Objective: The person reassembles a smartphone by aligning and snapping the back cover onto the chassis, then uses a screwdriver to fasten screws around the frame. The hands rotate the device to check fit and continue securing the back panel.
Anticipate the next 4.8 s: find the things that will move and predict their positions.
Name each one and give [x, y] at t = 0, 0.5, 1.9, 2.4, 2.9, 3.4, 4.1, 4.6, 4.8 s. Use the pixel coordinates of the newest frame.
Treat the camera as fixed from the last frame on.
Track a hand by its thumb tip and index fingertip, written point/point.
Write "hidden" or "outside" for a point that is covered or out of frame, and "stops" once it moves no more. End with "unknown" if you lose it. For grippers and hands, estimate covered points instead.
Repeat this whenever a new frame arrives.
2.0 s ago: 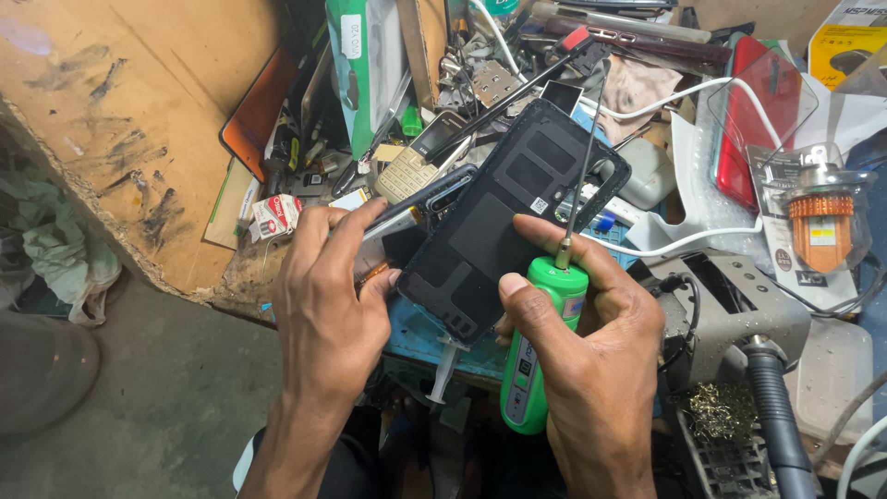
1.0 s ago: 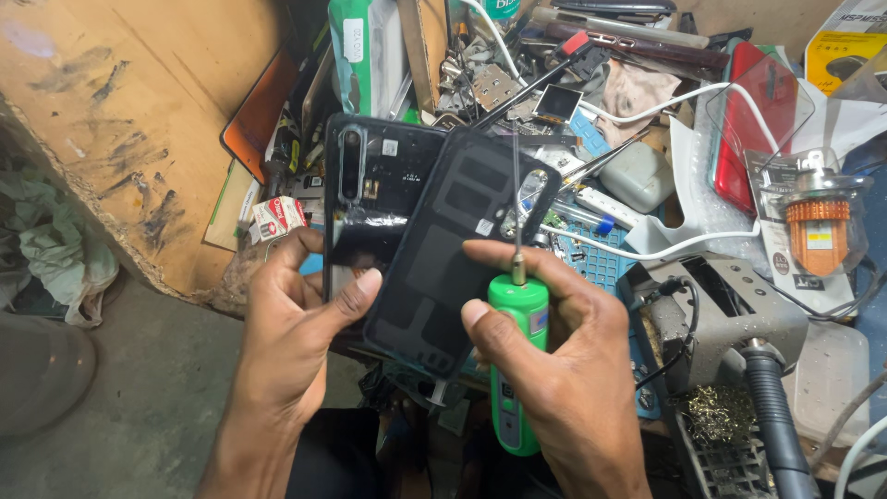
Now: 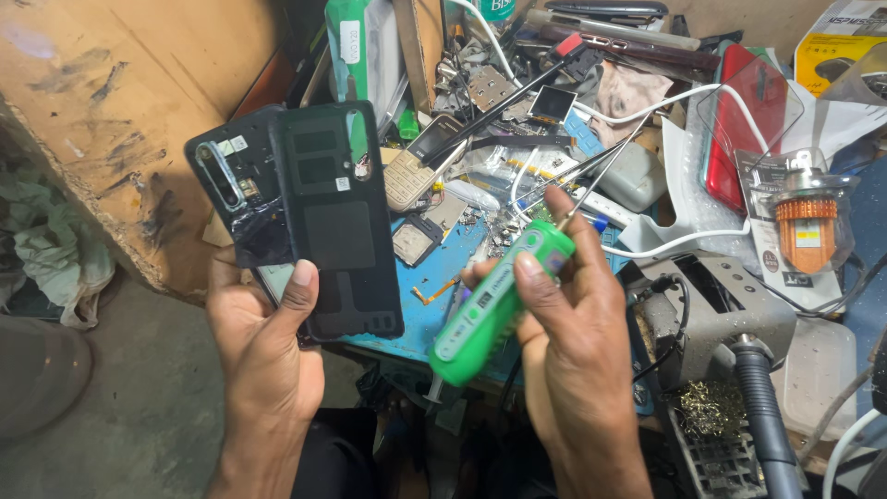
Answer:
dark smartphone body: [252, 219] [237, 223] [343, 230] [375, 243] [354, 238] [379, 252] [431, 264] [436, 267] [445, 275]
dark blue phone back cover: [337, 222] [328, 226] [430, 249] [530, 235] [557, 215] [444, 209] [535, 217] [538, 214] [552, 219]
green electric screwdriver: [502, 302] [451, 229] [464, 204] [464, 204] [464, 204] [464, 204] hidden hidden hidden
left hand: [313, 264]/[267, 223] [302, 271]/[247, 232] [386, 290]/[335, 241] [281, 272]/[344, 204] [251, 261]/[359, 190] [280, 282]/[322, 195] [336, 283]/[407, 219] [432, 298]/[408, 213] [455, 342]/[434, 221]
right hand: [520, 250]/[541, 188] [449, 190]/[498, 173] [444, 256]/[465, 225] [551, 240]/[559, 210] [541, 263]/[507, 225] [383, 317]/[439, 224] [493, 251]/[503, 228] [493, 274]/[503, 240] [513, 260]/[515, 241]

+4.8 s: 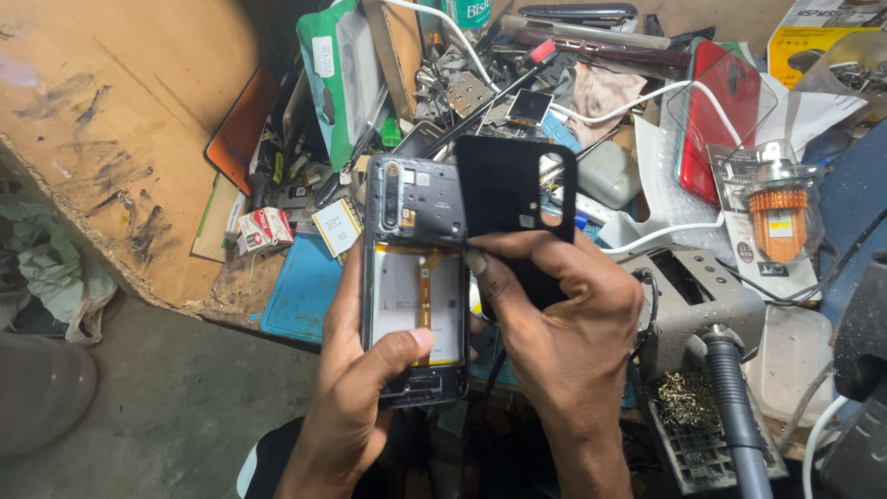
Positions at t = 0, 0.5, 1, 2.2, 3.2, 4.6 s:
dark smartphone body: [416, 277] [435, 289] [415, 281] [430, 285] [395, 266] [439, 286]
dark blue phone back cover: [516, 219] [557, 208] [526, 214] [505, 242] [475, 229] [556, 206]
left hand: [425, 341]/[406, 226] [439, 340]/[420, 212] [419, 332]/[360, 193] [394, 314]/[381, 208] [401, 302]/[329, 191] [432, 330]/[381, 206]
right hand: [480, 260]/[482, 241] [503, 241]/[512, 234] [493, 246]/[487, 218] [437, 293]/[435, 260] [406, 326]/[419, 247] [498, 235]/[503, 222]

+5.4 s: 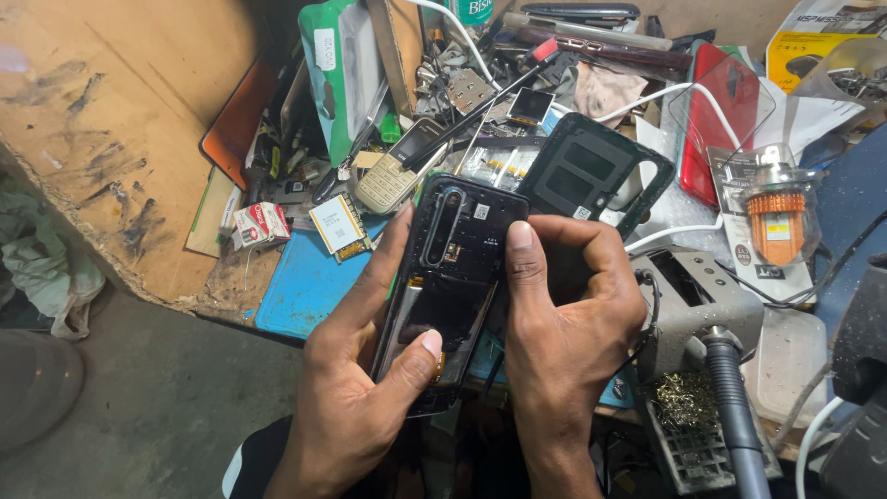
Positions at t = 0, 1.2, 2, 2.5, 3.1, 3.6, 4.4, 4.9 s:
dark smartphone body: [449, 291] [449, 299] [355, 266] [348, 265] [281, 253] [278, 253] [318, 258] [330, 257]
dark blue phone back cover: [589, 194] [582, 196] [495, 243] [427, 241] [365, 217] [356, 218] [409, 233] [450, 213]
left hand: [433, 342]/[401, 214] [434, 347]/[402, 223] [359, 304]/[283, 204] [353, 300]/[272, 204] [302, 292]/[192, 210] [298, 290]/[177, 207] [327, 297]/[235, 203] [353, 298]/[251, 214]
right hand: [520, 227]/[531, 231] [522, 234]/[529, 244] [473, 263]/[542, 175] [425, 275]/[480, 173] [408, 331]/[424, 313] [408, 313]/[420, 303] [486, 235]/[479, 199] [469, 243]/[446, 195]

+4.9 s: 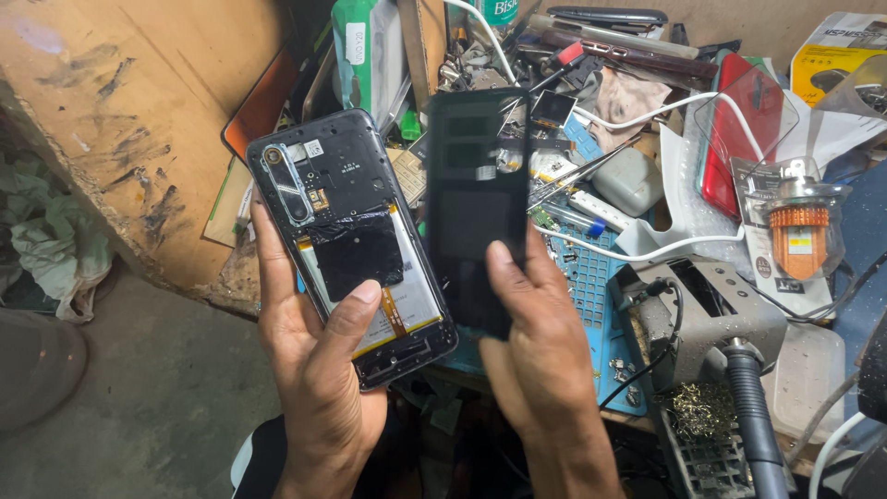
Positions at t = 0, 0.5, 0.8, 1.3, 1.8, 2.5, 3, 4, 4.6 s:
dark smartphone body: [352, 249] [358, 253] [343, 256] [360, 254] [374, 252] [372, 246] [400, 227] [431, 217] [428, 226]
dark blue phone back cover: [475, 211] [458, 200] [412, 228] [401, 237] [388, 245] [376, 243] [404, 227] [437, 217] [432, 226]
left hand: [376, 292]/[275, 202] [348, 272]/[273, 198] [371, 293]/[309, 201] [342, 281]/[334, 197] [337, 272]/[357, 214] [321, 270]/[343, 210] [331, 263]/[341, 194] [378, 262]/[363, 244] [358, 248]/[309, 208]
right hand: [494, 242]/[470, 193] [481, 244]/[467, 178] [392, 285]/[440, 204] [374, 301]/[428, 212] [363, 323]/[410, 217] [349, 355]/[391, 217] [383, 328]/[424, 202] [412, 315]/[459, 195] [413, 324]/[449, 203]

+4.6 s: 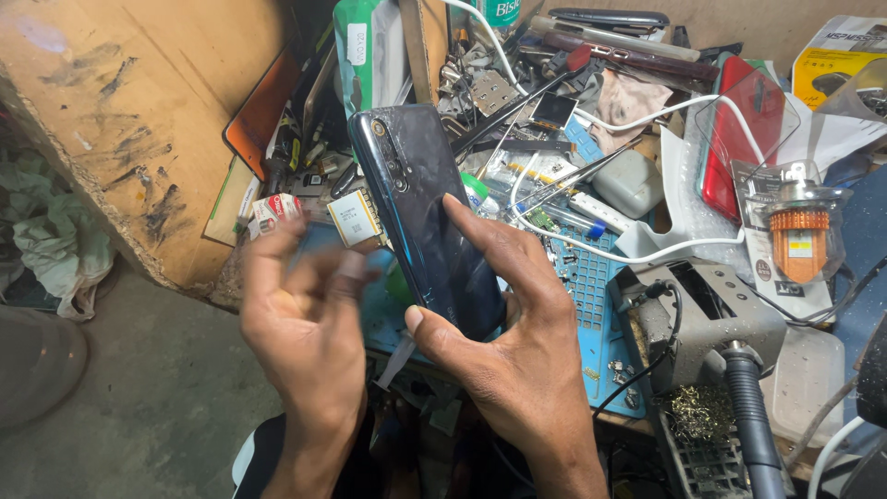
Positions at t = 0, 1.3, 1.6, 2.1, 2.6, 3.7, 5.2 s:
dark smartphone body: [428, 225] [376, 257] [415, 282] [441, 293] [439, 293] [440, 295] [481, 316]
dark blue phone back cover: [432, 225] [379, 257] [415, 282] [441, 293] [439, 293] [440, 295] [481, 316]
left hand: [358, 247]/[310, 207] [298, 253]/[382, 215] [345, 274]/[420, 244] [399, 283]/[435, 230] [396, 278]/[428, 223] [388, 282]/[433, 236] [401, 154]/[422, 173]
right hand: [413, 322]/[449, 202] [390, 339]/[401, 247] [439, 279]/[463, 194] [446, 283]/[472, 195] [454, 286]/[440, 229] [423, 288]/[434, 206] [526, 245]/[539, 212]

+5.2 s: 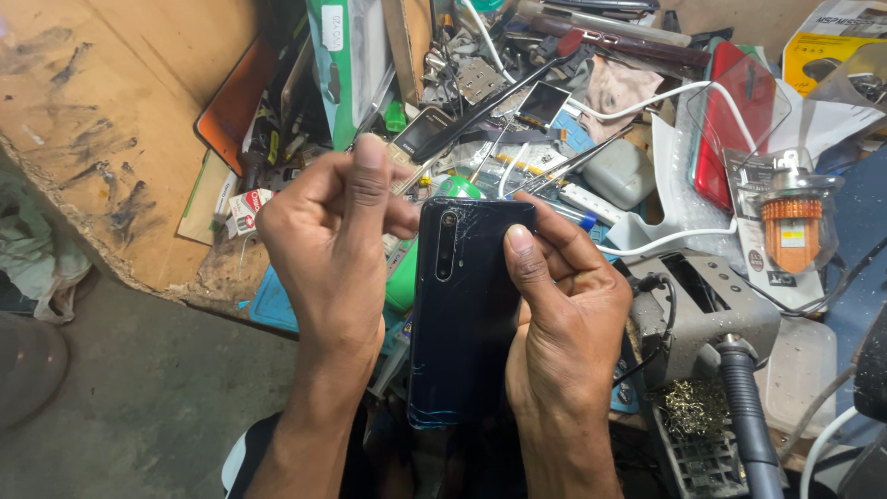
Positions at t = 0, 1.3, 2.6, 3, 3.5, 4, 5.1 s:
dark smartphone body: [467, 312] [402, 285] [406, 309] [405, 313] [398, 324] [395, 320] [366, 294]
dark blue phone back cover: [467, 312] [402, 285] [406, 309] [405, 313] [398, 324] [395, 320] [366, 294]
left hand: [380, 145]/[403, 165] [329, 185]/[333, 175] [362, 207]/[369, 209] [326, 184]/[382, 181] [303, 181]/[345, 172] [363, 216]/[365, 210] [288, 195]/[298, 197]
right hand: [512, 239]/[526, 204] [431, 263]/[420, 258] [422, 261]/[420, 288] [424, 262]/[427, 298] [414, 274]/[415, 302] [414, 283]/[417, 293] [421, 277]/[416, 276]

